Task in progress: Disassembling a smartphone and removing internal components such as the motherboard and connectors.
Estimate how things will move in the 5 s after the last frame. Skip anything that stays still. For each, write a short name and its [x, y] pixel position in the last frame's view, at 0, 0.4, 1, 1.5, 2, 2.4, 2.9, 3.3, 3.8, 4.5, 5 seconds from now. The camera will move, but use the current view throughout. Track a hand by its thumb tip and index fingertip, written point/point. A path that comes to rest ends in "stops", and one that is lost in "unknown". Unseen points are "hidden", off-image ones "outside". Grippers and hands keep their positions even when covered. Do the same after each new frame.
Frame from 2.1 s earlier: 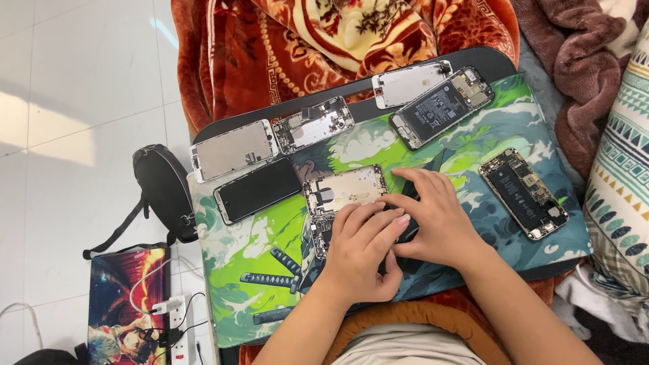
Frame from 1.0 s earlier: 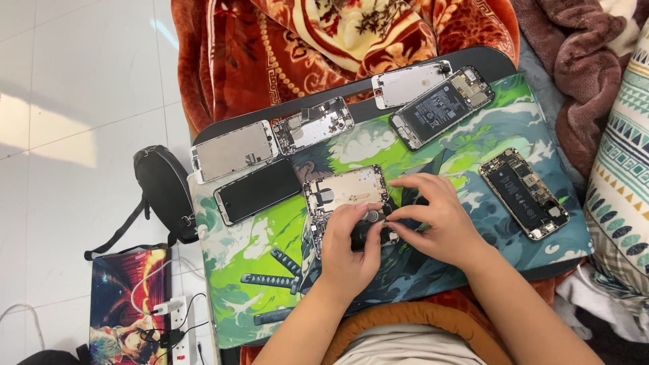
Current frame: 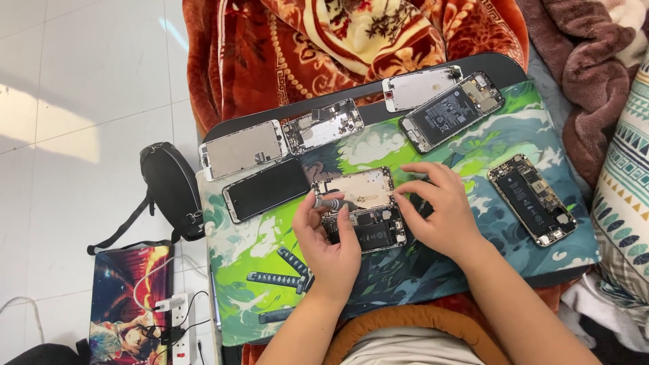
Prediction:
small silver precision screwdriver: [333, 204] [391, 213] [396, 215] hidden hidden hidden hidden [392, 213] [391, 209] [391, 210] [380, 210]
left hand: [348, 209]/[315, 194] [397, 216]/[393, 196] [397, 217]/[403, 194] [390, 240]/[412, 202] [394, 245]/[419, 207] [392, 243]/[417, 205] [391, 240]/[418, 207] [392, 218]/[391, 195] [394, 215]/[392, 191] [392, 215]/[392, 192] [385, 213]/[374, 193]
right hand: [396, 198]/[393, 195] [396, 249]/[393, 197] [397, 244]/[402, 204] [393, 244]/[403, 203] [397, 243]/[403, 204] [396, 243]/[402, 205] [398, 243]/[401, 206] [394, 245]/[400, 205] [394, 246]/[401, 208] [396, 245]/[402, 209] [401, 216]/[401, 216]

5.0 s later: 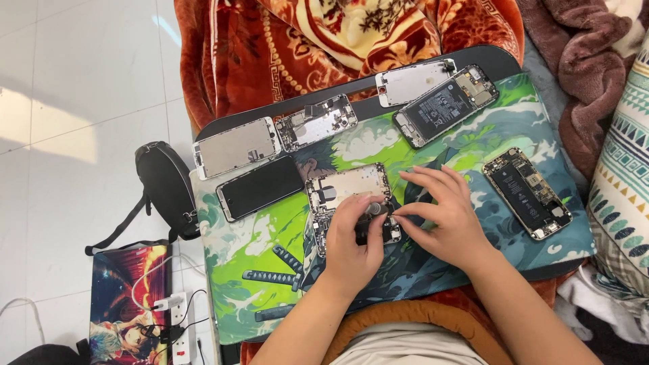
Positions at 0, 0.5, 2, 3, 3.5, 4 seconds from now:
small silver precision screwdriver: [375, 210] [322, 196] [388, 222] hidden hidden [392, 230]
left hand: [380, 213]/[368, 193] [336, 202]/[299, 187] [390, 227]/[393, 202] [388, 252]/[405, 230] [388, 250]/[403, 228] [395, 231]/[397, 214]
right hand: [398, 215]/[397, 215] [365, 200]/[361, 200] [396, 246]/[397, 203] [398, 243]/[400, 208] [398, 242]/[400, 207] [391, 246]/[396, 206]

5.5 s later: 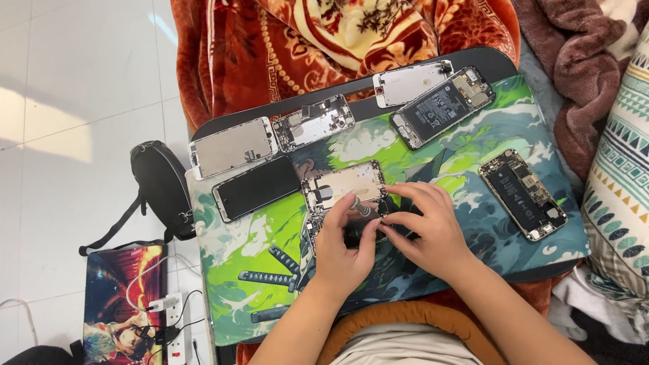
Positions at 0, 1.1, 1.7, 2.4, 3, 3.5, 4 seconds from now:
small silver precision screwdriver: [362, 209] [361, 210] [378, 217] stops
left hand: [375, 221]/[352, 192] [370, 219]/[350, 196] [384, 227]/[376, 199] [384, 227]/[380, 199] stops
right hand: [384, 225]/[384, 223] [383, 240]/[384, 211] [384, 244]/[392, 206] stops

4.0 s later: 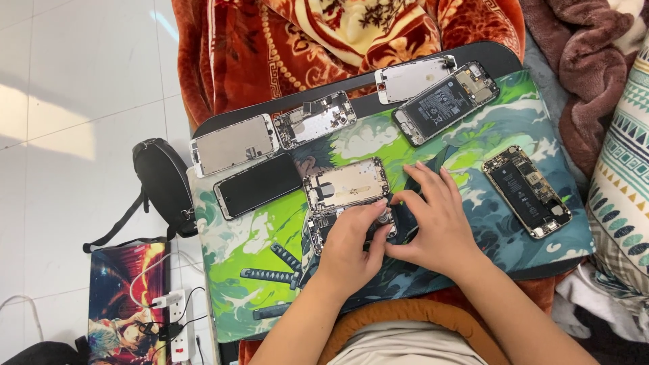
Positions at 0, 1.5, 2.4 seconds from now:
left hand: [387, 225]/[385, 199] [396, 222]/[387, 202] [398, 227]/[400, 214]

